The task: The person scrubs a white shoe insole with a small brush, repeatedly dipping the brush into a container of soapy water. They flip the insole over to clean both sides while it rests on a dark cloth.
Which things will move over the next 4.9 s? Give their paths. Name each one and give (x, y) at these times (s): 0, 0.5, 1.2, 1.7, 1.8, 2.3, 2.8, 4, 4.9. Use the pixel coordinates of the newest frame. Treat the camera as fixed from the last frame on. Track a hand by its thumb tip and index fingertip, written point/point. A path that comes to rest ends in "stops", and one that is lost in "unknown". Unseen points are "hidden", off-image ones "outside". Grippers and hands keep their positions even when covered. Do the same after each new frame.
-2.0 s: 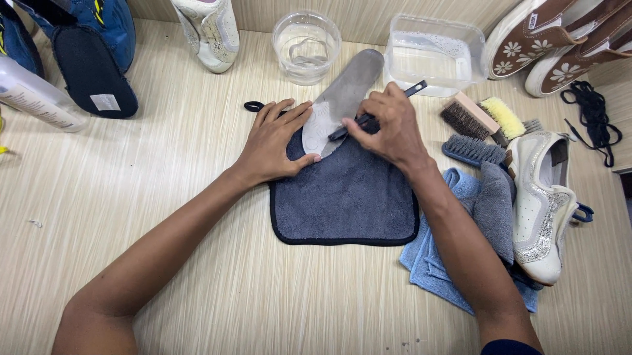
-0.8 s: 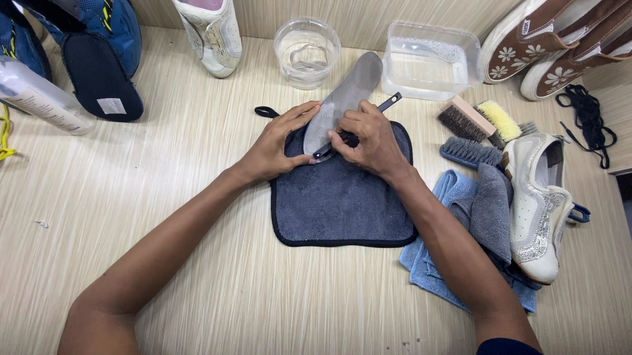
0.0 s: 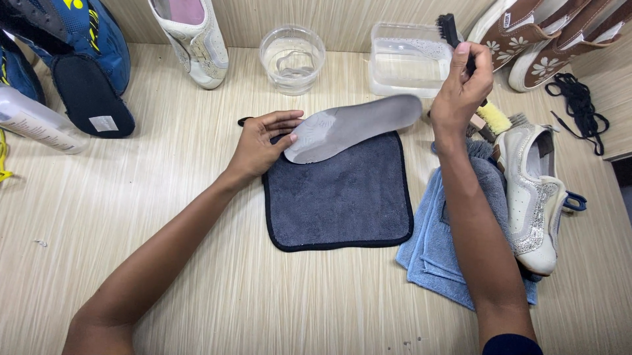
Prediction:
grey shoe insole: (351, 125) (351, 127) (343, 132) (338, 130) (336, 138) (333, 131) (336, 135) (350, 129) (339, 135)
small black brush: (468, 61) (449, 69) (362, 115) (355, 132) (366, 118) (349, 127) (358, 117) (449, 64) (365, 104)
left hand: (300, 137)/(302, 113) (303, 148)/(308, 120) (297, 158)/(303, 134) (297, 160)/(305, 138) (297, 160)/(305, 138) (299, 163)/(304, 139) (302, 159)/(298, 143) stops
right hand: (465, 45)/(454, 54) (436, 62)/(434, 54) (341, 125)/(357, 121) (327, 138)/(341, 142) (340, 125)/(357, 123) (322, 133)/(335, 137) (325, 119)/(337, 126) (437, 50)/(431, 50) (333, 107)/(349, 110)

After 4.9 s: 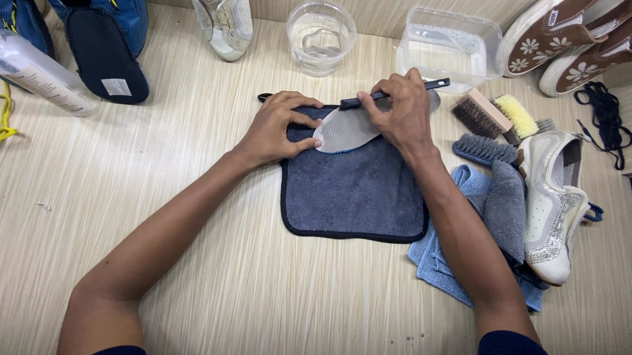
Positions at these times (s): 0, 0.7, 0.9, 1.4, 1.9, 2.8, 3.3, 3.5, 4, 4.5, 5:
grey shoe insole: (363, 124) (363, 119) (362, 125) (382, 108) (364, 123) (362, 123) (362, 119) (386, 107) (381, 118) (380, 118) (396, 111)
small black brush: (394, 94) (376, 107) (394, 95) (360, 120) (375, 109) (374, 106) (376, 104) (362, 121) (487, 62) (487, 54) (358, 118)
left hand: (321, 143)/(321, 128) (321, 146)/(318, 96) (323, 146)/(320, 101) (321, 160)/(326, 124) (332, 155)/(326, 122) (329, 156)/(326, 119) (328, 155)/(326, 120) (328, 154)/(327, 119) (334, 155)/(329, 118) (334, 155)/(330, 117) (329, 157)/(327, 120)
right hand: (360, 94)/(376, 99) (338, 111)/(353, 115) (359, 93)/(374, 98) (325, 127)/(336, 129) (340, 116)/(354, 119) (339, 115)/(353, 117) (343, 108)/(357, 111) (326, 133)/(340, 133) (470, 58)/(474, 40) (478, 49)/(472, 41) (327, 128)/(340, 124)

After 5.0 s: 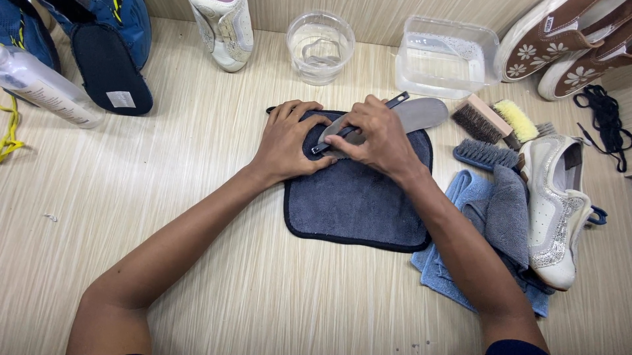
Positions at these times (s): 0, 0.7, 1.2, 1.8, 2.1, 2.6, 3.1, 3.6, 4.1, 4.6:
grey shoe insole: (397, 116) (363, 135) (399, 119) (389, 114) (375, 114) (366, 130) (381, 113) (373, 125) (372, 116) (386, 124)
small black brush: (359, 123) (386, 105) (362, 124) (368, 129) (376, 128) (394, 105) (372, 128) (420, 105) (389, 120) (446, 83)
left hand: (331, 162)/(329, 126) (332, 161)/(329, 125) (332, 161)/(326, 103) (332, 159)/(331, 123) (331, 157)/(330, 124) (332, 157)/(330, 123) (331, 158)/(329, 124) (332, 156)/(329, 124) (333, 156)/(330, 124) (328, 143)/(330, 121)
right hand: (328, 134)/(341, 130) (349, 108)/(365, 112) (326, 129)/(338, 131) (331, 136)/(342, 140) (341, 125)/(353, 133) (362, 102)/(377, 110) (339, 127)/(352, 132) (395, 97)/(407, 108) (357, 114)/(371, 122) (422, 61)/(428, 86)

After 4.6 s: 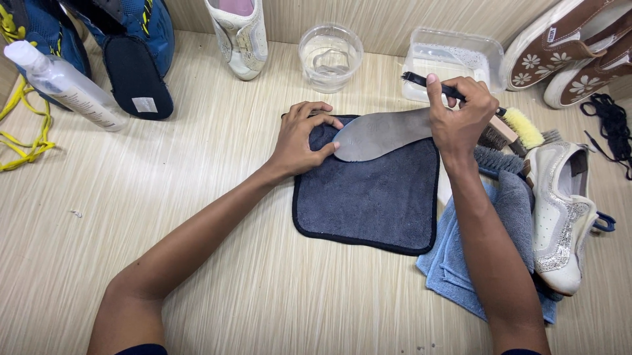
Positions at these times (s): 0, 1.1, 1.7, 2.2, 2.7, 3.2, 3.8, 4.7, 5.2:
grey shoe insole: (393, 131) (372, 155) (363, 155) (350, 164) (346, 148) (341, 151) (343, 159) (344, 158) (346, 155)
small black brush: (451, 92) (501, 72) (490, 83) (488, 70) (405, 109) (418, 110) (389, 126) (395, 122) (411, 113)
dark navy cloth with black trim: (365, 184) (337, 177) (336, 176) (332, 176) (333, 171) (334, 182) stops
left hand: (337, 149)/(339, 128) (322, 144)/(337, 131) (336, 157)/(336, 114) (339, 152)/(333, 153) (336, 141)/(333, 128) (346, 179)/(321, 139) (346, 183)/(326, 149) stops
right hand: (428, 71)/(434, 94) (494, 60)/(490, 52) (476, 74)/(471, 70) (469, 55)/(472, 71) (381, 110)/(389, 113) (391, 106)/(404, 118) (354, 128)/(371, 132) (360, 121)/(374, 126) (376, 112)/(391, 117)

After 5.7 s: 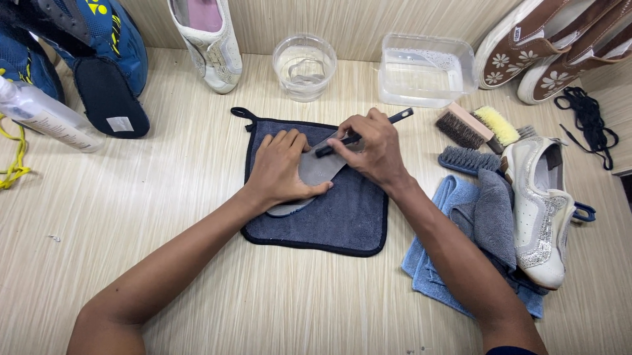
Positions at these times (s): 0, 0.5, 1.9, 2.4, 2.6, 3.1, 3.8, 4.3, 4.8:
small black brush: (361, 133) (393, 110) (373, 129) (387, 119) (370, 133) (383, 114) (385, 116) stops
right hand: (328, 137)/(340, 138) (360, 112)/(377, 118) (339, 132)/(357, 131) (354, 119)/(370, 126) (336, 139)/(349, 149) (350, 116)/(368, 131) (353, 117)/(372, 136) (341, 132)/(375, 134) (347, 127)/(373, 130)

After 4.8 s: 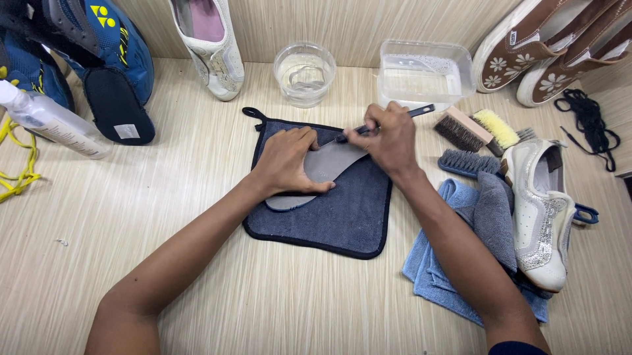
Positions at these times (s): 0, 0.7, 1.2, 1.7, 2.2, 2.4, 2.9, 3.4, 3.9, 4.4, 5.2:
small black brush: (383, 123) (363, 138) (396, 117) (408, 116) (361, 142) (400, 117) (363, 139) (396, 117) (379, 113) (452, 82) (376, 119)
right hand: (346, 131)/(372, 134) (326, 152)/(350, 155) (356, 122)/(379, 132) (367, 117)/(393, 131) (324, 152)/(352, 164) (359, 117)/(388, 135) (327, 149)/(355, 163) (357, 120)/(384, 140) (346, 117)/(366, 134) (442, 77)/(429, 69) (340, 127)/(356, 128)

